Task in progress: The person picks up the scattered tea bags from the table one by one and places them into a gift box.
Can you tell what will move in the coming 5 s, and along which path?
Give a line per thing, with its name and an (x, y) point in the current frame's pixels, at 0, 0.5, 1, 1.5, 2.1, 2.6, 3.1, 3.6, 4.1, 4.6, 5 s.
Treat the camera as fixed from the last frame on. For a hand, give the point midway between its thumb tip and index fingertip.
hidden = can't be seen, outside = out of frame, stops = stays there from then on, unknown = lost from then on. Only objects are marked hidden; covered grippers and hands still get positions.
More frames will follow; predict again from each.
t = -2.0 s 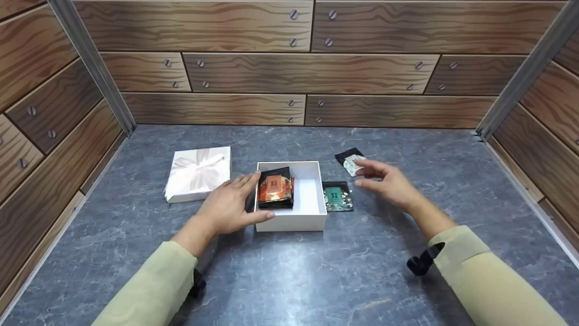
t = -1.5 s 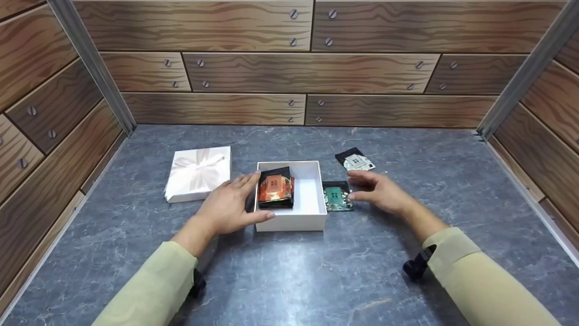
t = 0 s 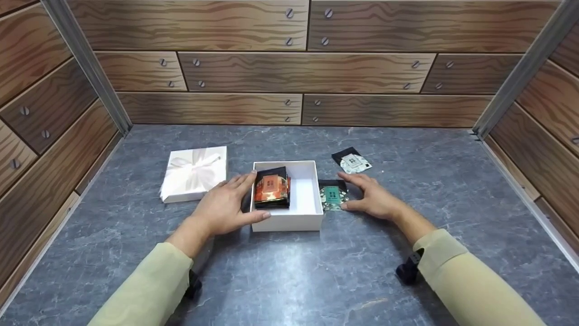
green and black floral tea bag: (334, 196) (336, 194) (338, 193) (337, 192) (339, 190) (345, 179) (327, 159) (285, 171) (272, 180) stops
right hand: (347, 192) (348, 192) (348, 193) (347, 196) (349, 192) (360, 182) (343, 163) (301, 173) (287, 182) stops

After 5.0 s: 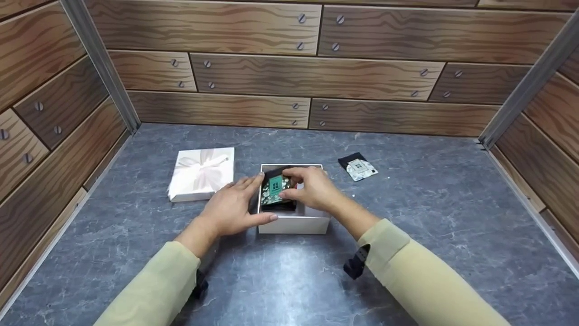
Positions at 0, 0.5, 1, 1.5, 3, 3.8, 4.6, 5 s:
white and black floral tea bag: (357, 167) (357, 167) (357, 167) (357, 167) (358, 175) (358, 170) (324, 170) (295, 174)
right hand: (290, 188) (318, 166) (376, 152) (370, 161) (369, 175) (369, 168) (337, 167) (311, 173)

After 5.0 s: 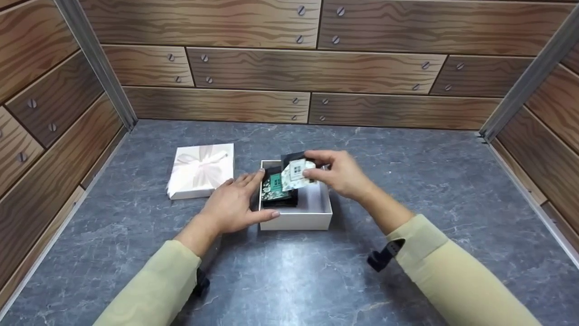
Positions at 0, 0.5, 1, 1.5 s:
white and black floral tea bag: (298, 170) (282, 179) (279, 180) hidden
right hand: (312, 168) (298, 174) (293, 176) unknown

